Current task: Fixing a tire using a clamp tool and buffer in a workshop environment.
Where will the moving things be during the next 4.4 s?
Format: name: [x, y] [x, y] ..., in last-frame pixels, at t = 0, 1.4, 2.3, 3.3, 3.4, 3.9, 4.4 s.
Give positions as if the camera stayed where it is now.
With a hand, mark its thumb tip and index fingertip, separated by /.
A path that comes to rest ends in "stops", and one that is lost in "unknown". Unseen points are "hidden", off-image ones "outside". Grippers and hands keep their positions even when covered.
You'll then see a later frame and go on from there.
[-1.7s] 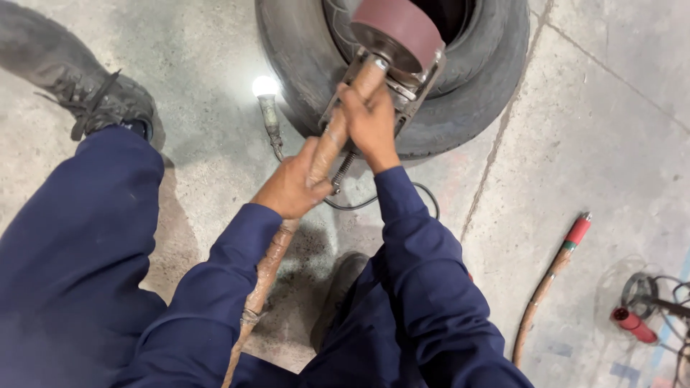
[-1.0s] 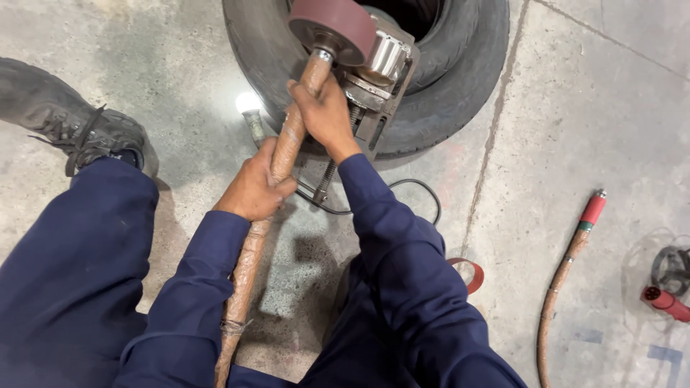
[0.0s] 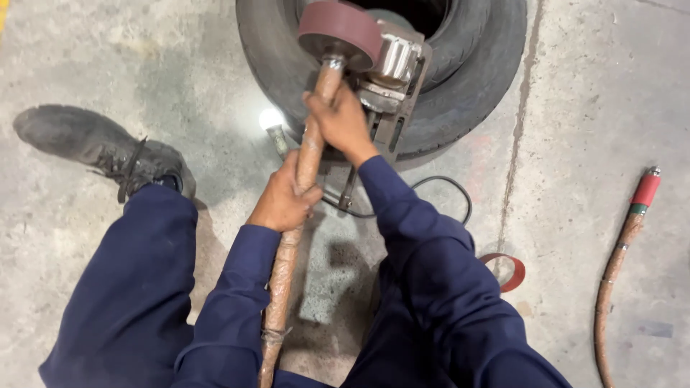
flexible-shaft buffer with maroon sanding wheel: [327, 86] [396, 103] [396, 105] [332, 96] [351, 101] [386, 107] [345, 104]
left hand: [321, 188]/[310, 150] [367, 196]/[361, 156] [361, 198]/[355, 158] [330, 193]/[319, 164] [340, 197]/[326, 161] [361, 202]/[350, 170] [348, 197]/[332, 169]
right hand: [309, 89]/[322, 84] [380, 103]/[393, 92] [374, 108]/[380, 102] [319, 103]/[333, 98] [333, 106]/[344, 100] [367, 111]/[374, 107] [329, 113]/[345, 103]

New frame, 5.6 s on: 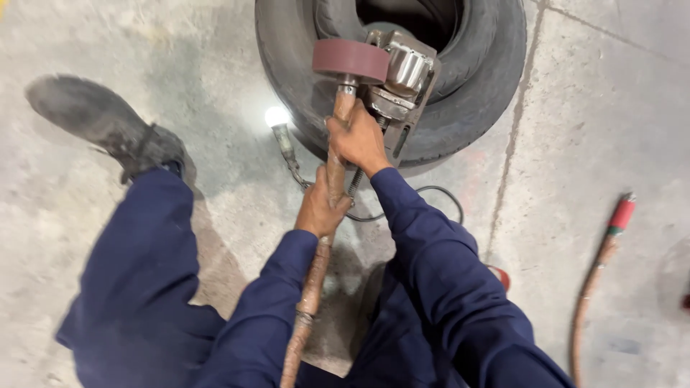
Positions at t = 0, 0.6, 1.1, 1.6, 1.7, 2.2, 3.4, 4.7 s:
flexible-shaft buffer with maroon sanding wheel: [343, 108] [440, 111] [378, 98] [350, 98] [361, 96] [401, 112] [410, 113] [375, 104]
left hand: [350, 198]/[332, 168] [401, 201]/[396, 160] [362, 195]/[354, 157] [344, 191]/[333, 158] [350, 192]/[339, 157] [366, 200]/[360, 160] [370, 200]/[361, 162] [347, 199]/[334, 167]
right hand: [331, 117]/[348, 106] [423, 113]/[430, 112] [365, 105]/[378, 98] [335, 104]/[350, 95] [346, 104]/[361, 95] [384, 109]/[393, 102] [393, 108]/[398, 104] [357, 107]/[366, 98]

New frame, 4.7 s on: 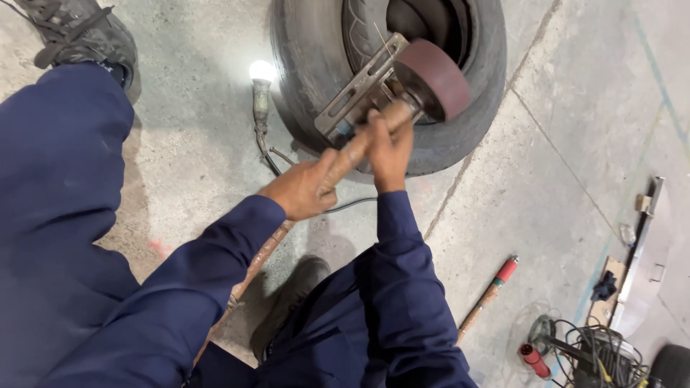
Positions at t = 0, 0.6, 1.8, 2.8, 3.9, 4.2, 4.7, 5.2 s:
flexible-shaft buffer with maroon sanding wheel: [391, 119] [388, 119] [399, 119] [428, 137] [419, 133] [382, 108] [424, 150] [430, 141]
left hand: [333, 197]/[330, 162] [326, 195]/[326, 160] [352, 200]/[355, 165] [372, 208]/[378, 170] [367, 204]/[375, 173] [353, 192]/[353, 157] [371, 212]/[378, 176] [375, 207]/[380, 170]
right hand: [374, 115]/[381, 110] [373, 114]/[381, 112] [387, 120]/[397, 114] [414, 132]/[421, 124] [408, 130]/[417, 122] [371, 105]/[382, 97] [414, 140]/[418, 134] [418, 133]/[421, 127]

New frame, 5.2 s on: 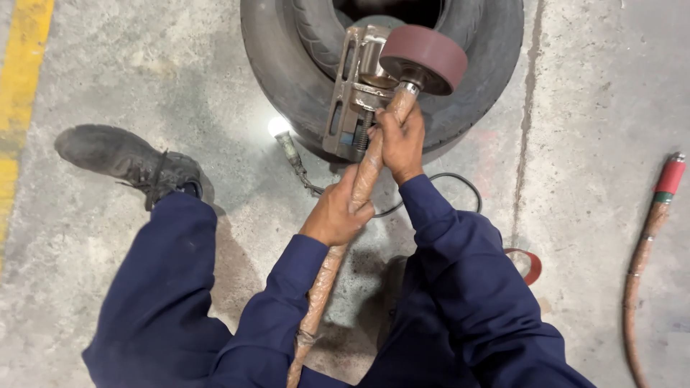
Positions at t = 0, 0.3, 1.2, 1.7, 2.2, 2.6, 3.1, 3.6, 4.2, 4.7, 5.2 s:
flexible-shaft buffer with maroon sanding wheel: [398, 110] [350, 99] [371, 105] [372, 117] [321, 103] [284, 102] [320, 110] [259, 100] [314, 109] [264, 96] [486, 301]
left hand: [371, 206]/[363, 167] [344, 202]/[334, 167] [356, 206]/[346, 167] [352, 210]/[343, 173] [312, 205]/[300, 165] [287, 201]/[274, 166] [293, 213]/[282, 182] [259, 204]/[245, 176] [285, 210]/[277, 174] [277, 206]/[263, 170] [413, 368]/[435, 309]
right hand: [380, 111]/[386, 100] [335, 108]/[349, 89] [353, 111]/[363, 98] [352, 120]/[363, 107] [305, 107]/[314, 97] [270, 107]/[280, 95] [302, 110]/[307, 106] [241, 104]/[251, 97] [294, 109]/[301, 99] [251, 106]/[261, 94] [464, 303]/[468, 283]

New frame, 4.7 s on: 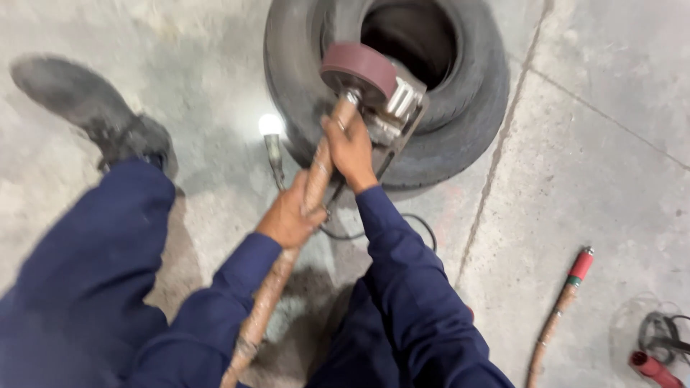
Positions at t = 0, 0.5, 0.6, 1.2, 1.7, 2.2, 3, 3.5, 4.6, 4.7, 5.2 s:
flexible-shaft buffer with maroon sanding wheel: [341, 116] [475, 322] [476, 321] [496, 319] [495, 326] [492, 337] stops
vise screw with T-handle: [357, 229] [357, 229] [357, 229] [357, 229] [357, 229] [357, 229] [343, 189] [340, 187] [318, 171] [314, 181] [328, 180]
left hand: [325, 215]/[317, 179] outside/[453, 336] outside/[464, 341] outside/[473, 340] outside/[472, 348] [388, 237]/[376, 201] [314, 180]/[313, 169] [338, 203]/[335, 182] [315, 161]/[320, 172] [300, 164]/[306, 173] [336, 196]/[330, 185]
right hand: [330, 121]/[337, 114] [470, 336]/[472, 319] [447, 362]/[455, 341] outside outside outside [351, 184]/[370, 182] [337, 212]/[348, 210] [561, 339]/[569, 336] [581, 378]/[579, 380] outside

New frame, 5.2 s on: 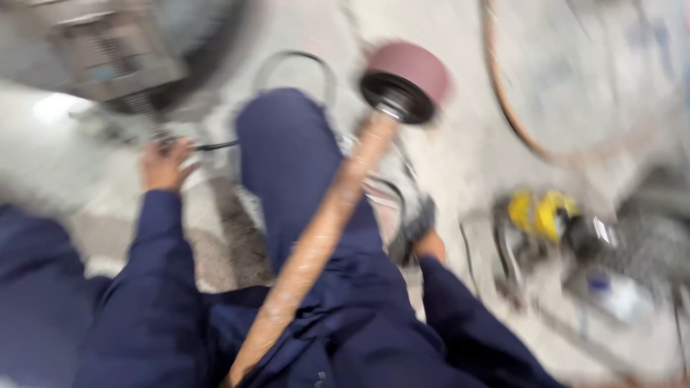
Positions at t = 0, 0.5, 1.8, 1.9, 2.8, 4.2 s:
dark grey rag: [415, 228] outside outside outside outside hidden
vise screw with T-handle: [162, 138] [142, 128] [128, 143] [127, 148] [116, 140] [149, 131]
left hand: [184, 144]/[173, 139] [138, 119]/[154, 130] [117, 138]/[136, 140] [116, 138]/[135, 140] [46, 133]/[84, 131] [156, 121]/[161, 132]
right hand: [413, 237]/[425, 228] outside outside outside outside [183, 146]/[179, 122]

